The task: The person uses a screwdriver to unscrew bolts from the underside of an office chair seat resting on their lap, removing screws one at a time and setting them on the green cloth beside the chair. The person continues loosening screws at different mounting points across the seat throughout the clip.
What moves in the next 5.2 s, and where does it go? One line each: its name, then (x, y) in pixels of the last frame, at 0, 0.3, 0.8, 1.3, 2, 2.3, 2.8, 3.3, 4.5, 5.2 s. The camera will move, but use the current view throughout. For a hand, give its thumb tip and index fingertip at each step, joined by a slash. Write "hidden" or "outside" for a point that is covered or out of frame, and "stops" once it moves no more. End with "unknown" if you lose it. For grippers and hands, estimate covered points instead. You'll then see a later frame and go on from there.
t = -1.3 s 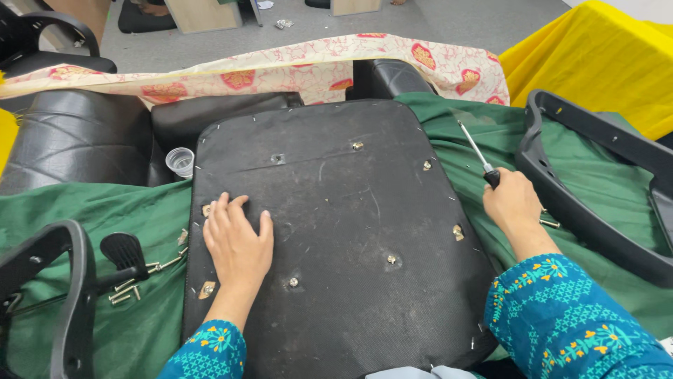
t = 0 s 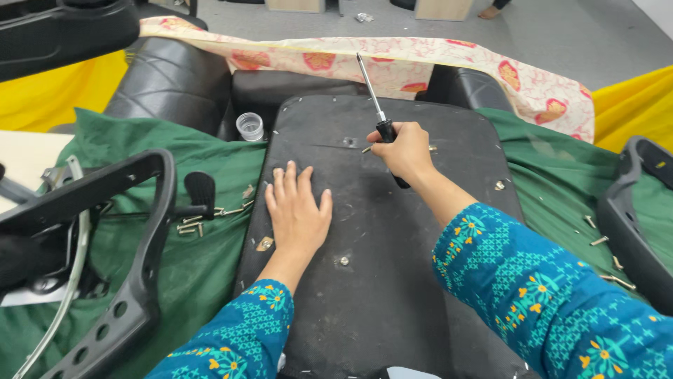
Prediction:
black-handled screwdriver: (382, 118) (365, 116) (343, 120) (360, 109) (356, 116) (356, 118) (358, 118) (366, 115) stops
small silver bolt: (367, 149) (359, 138) (357, 138) (354, 137) (356, 137) (355, 137) (355, 138) (358, 137) hidden hidden
right hand: (379, 147)/(379, 140) (365, 137)/(369, 133) (360, 134)/(362, 130) (354, 131)/(360, 123) (358, 133)/(364, 128) (358, 135)/(367, 124) (356, 134)/(367, 123) (362, 133)/(368, 125) (354, 138)/(371, 133) (355, 132)/(369, 127)

